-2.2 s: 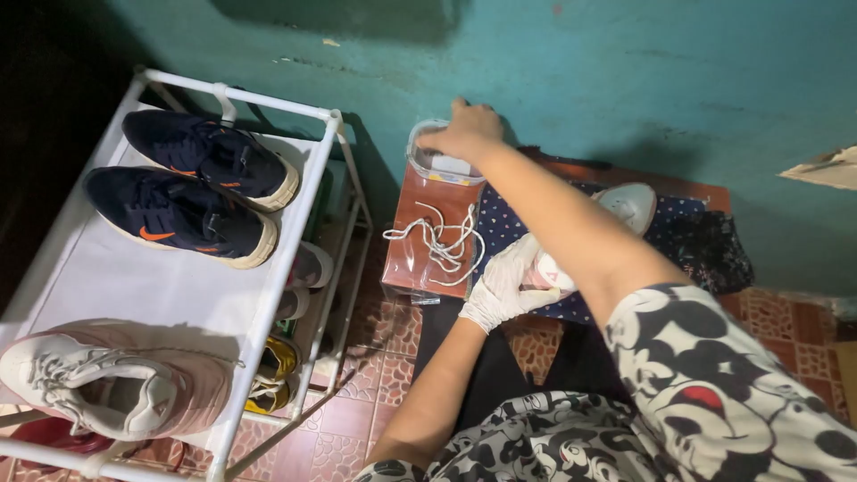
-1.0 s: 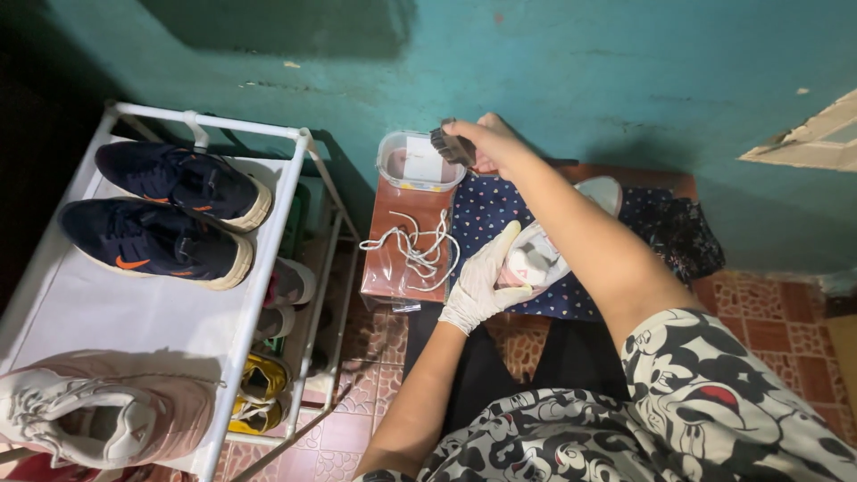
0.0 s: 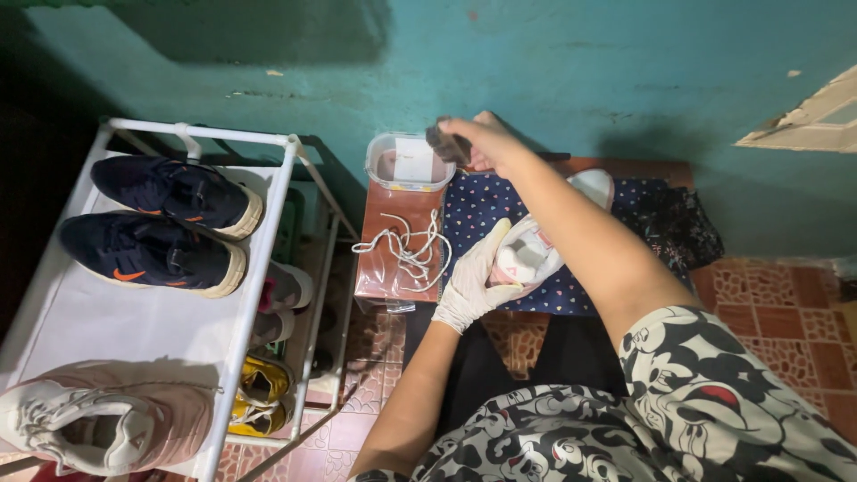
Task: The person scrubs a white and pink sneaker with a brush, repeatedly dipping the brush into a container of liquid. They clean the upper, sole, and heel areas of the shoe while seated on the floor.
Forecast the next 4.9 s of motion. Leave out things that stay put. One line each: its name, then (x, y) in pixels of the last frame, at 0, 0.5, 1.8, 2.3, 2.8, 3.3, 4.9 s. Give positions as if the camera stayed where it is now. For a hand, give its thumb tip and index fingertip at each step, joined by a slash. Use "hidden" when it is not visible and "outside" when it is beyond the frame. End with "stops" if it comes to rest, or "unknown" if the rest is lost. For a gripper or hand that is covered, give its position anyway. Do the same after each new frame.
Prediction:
white and pink sneaker: (538, 246) (539, 244) (535, 243) (535, 243) (552, 232) (550, 237) (536, 265)
wooden scrub brush: (449, 145) (446, 146) (443, 150) (445, 148) (580, 164) (594, 218) (570, 228)
left hand: (526, 298)/(506, 225) (527, 296)/(507, 224) (527, 297)/(507, 222) (526, 297)/(506, 224) (508, 259)/(504, 220) (541, 222)/(536, 229) (545, 225)/(537, 226)
right hand: (440, 122)/(467, 125) (439, 126)/(464, 132) (432, 131)/(461, 130) (436, 130)/(466, 128) (568, 170)/(599, 136) (575, 234)/(616, 198) (553, 259)/(588, 194)

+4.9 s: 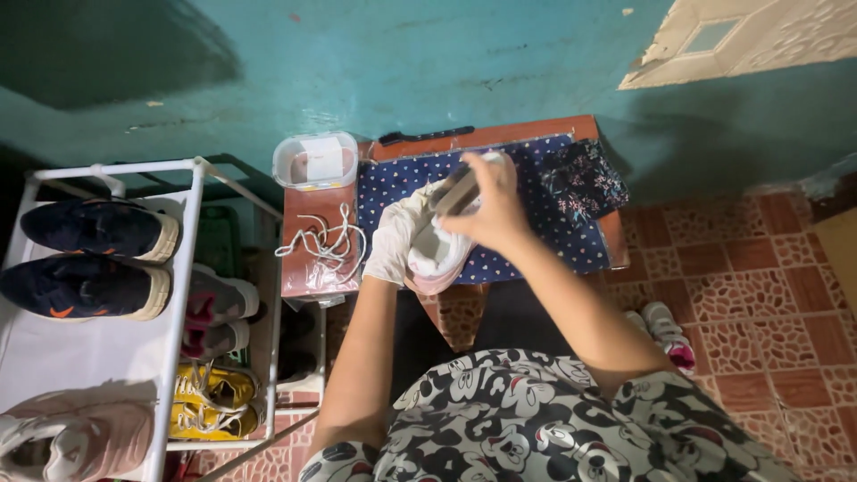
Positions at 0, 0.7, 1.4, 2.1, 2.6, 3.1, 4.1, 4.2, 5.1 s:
white and pink sneaker: (442, 234) (446, 231) (449, 227) (438, 240) (454, 223) (453, 226) (447, 239) (459, 223) (457, 223)
wooden scrub brush: (457, 191) (462, 186) (470, 180) (452, 196) (471, 176) (473, 178) (457, 189) (476, 167) (477, 173)
right hand: (446, 224)/(466, 154) (447, 216)/(471, 149) (450, 213)/(479, 148) (440, 222)/(464, 150) (445, 207)/(476, 136) (456, 208)/(489, 136) (447, 213)/(471, 140) (457, 202)/(486, 132) (454, 203)/(480, 137)

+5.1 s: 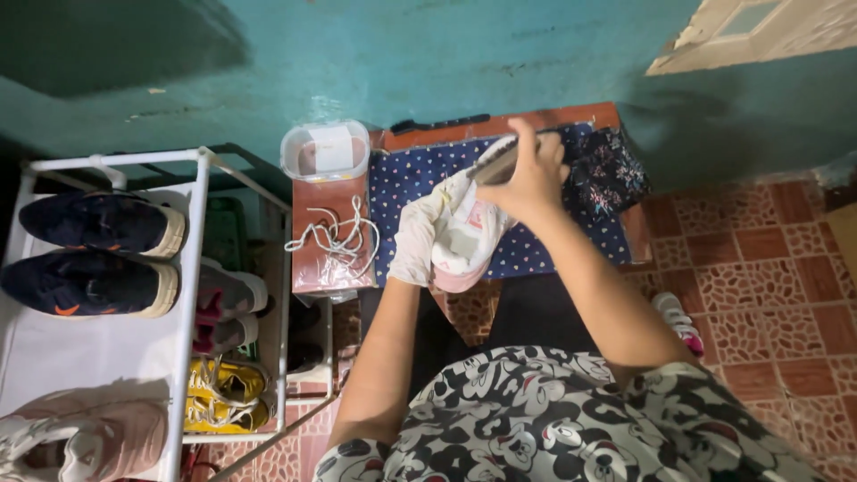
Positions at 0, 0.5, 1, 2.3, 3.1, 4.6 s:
white and pink sneaker: (475, 216) (471, 221) (461, 241) (476, 217) (466, 240) (471, 231)
wooden scrub brush: (497, 163) (480, 171) (469, 199) (491, 171) (474, 190) (479, 179)
right hand: (473, 195)/(500, 126) (465, 205)/(491, 130) (465, 219)/(478, 145) (469, 200)/(501, 125) (468, 209)/(488, 133) (469, 204)/(495, 127)

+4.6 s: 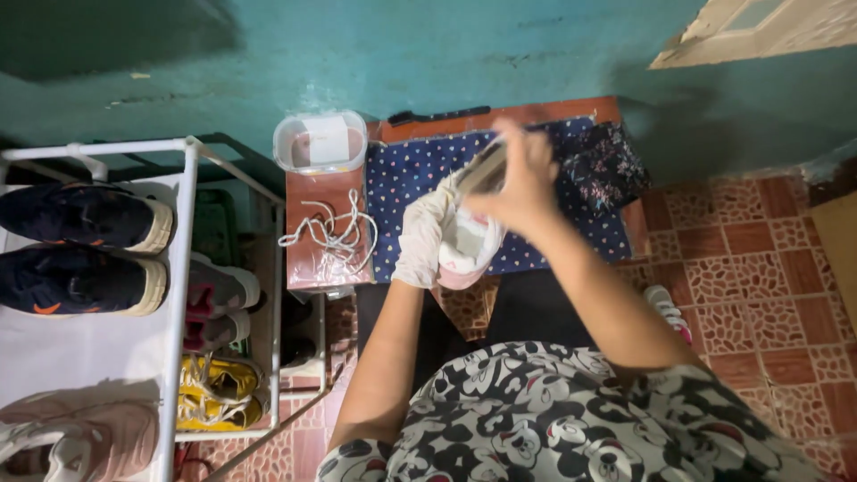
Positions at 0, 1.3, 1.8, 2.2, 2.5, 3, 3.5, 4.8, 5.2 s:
white and pink sneaker: (473, 225) (469, 236) (472, 224) (469, 224) (464, 217) (465, 213) (486, 208) (493, 223) (488, 229)
wooden scrub brush: (482, 171) (477, 191) (482, 180) (481, 188) (476, 198) (469, 210) (509, 160) (526, 171) (503, 194)
left hand: (460, 182)/(468, 189) (446, 186)/(454, 193) (445, 185)/(451, 193) (446, 184)/(452, 194) (446, 184)/(454, 195) (449, 182)/(457, 196) (451, 183)/(457, 197) (461, 203)/(464, 222) (456, 202)/(459, 224)
right hand: (470, 197)/(499, 117) (473, 213)/(484, 135) (467, 217)/(480, 139) (474, 215)/(478, 140) (476, 221)/(475, 145) (468, 230)/(471, 147) (489, 193)/(515, 109) (505, 206)/(537, 138) (500, 223)/(506, 142)

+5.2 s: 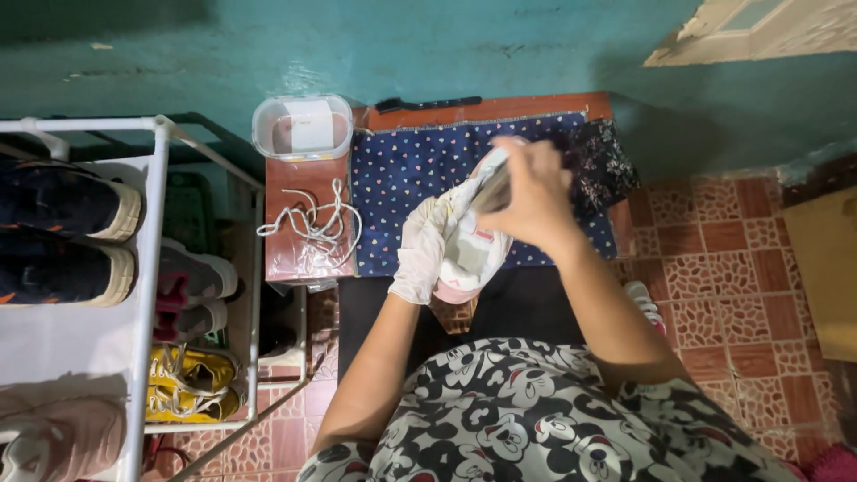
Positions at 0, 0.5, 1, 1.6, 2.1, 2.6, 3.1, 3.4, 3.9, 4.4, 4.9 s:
white and pink sneaker: (477, 225) (481, 216) (479, 218) (485, 214) (483, 219) (481, 220) (485, 217) (485, 214) (490, 215) (487, 215) (489, 187)
wooden scrub brush: (493, 189) (511, 165) (498, 168) (507, 158) (502, 168) (491, 177) (511, 160) (513, 158) (523, 153) (571, 162) (537, 210)
left hand: (444, 196)/(447, 218) (447, 198)/(450, 220) (444, 193)/(447, 215) (456, 192)/(467, 200) (461, 202)/(469, 208) (459, 204)/(468, 198) (463, 208)/(471, 199) (462, 207)/(470, 201) (462, 208)/(472, 202) (476, 220)/(471, 194) (499, 222)/(478, 188)
right hand: (489, 219)/(498, 135) (490, 200)/(517, 118) (482, 198)/(518, 122) (476, 188)/(525, 119) (483, 187)/(530, 117) (479, 200)/(517, 124) (488, 193)/(527, 123) (487, 191)/(529, 120) (496, 181)/(540, 113) (547, 174)/(605, 126) (559, 210)/(561, 196)

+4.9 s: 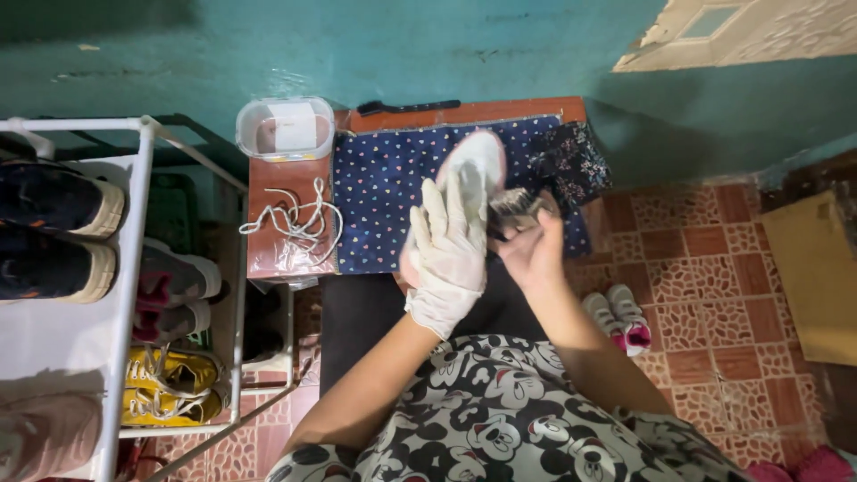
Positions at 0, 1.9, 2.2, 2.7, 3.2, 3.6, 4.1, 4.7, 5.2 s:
white and pink sneaker: (469, 185) (466, 190) (467, 188) (459, 183) (454, 178) (451, 170) stops
wooden scrub brush: (520, 209) (515, 207) (522, 202) (505, 200) (495, 201) (491, 198) (490, 194) (494, 192) (483, 197)
left hand: (479, 219)/(458, 186) (470, 255)/(462, 229) (444, 255)/(449, 230) (447, 241)/(439, 232) (453, 236)/(439, 229) (456, 216)/(435, 217) (460, 215)/(438, 219) (454, 222)/(439, 217) (455, 224)/(436, 216)
right hand: (540, 209)/(543, 195) (501, 239)/(517, 172) (505, 237)/(539, 172) (478, 232)/(515, 173) (471, 228)/(512, 178) (468, 224)/(510, 178) (460, 216)/(499, 183) (460, 214)/(494, 185) (458, 218)/(486, 194)

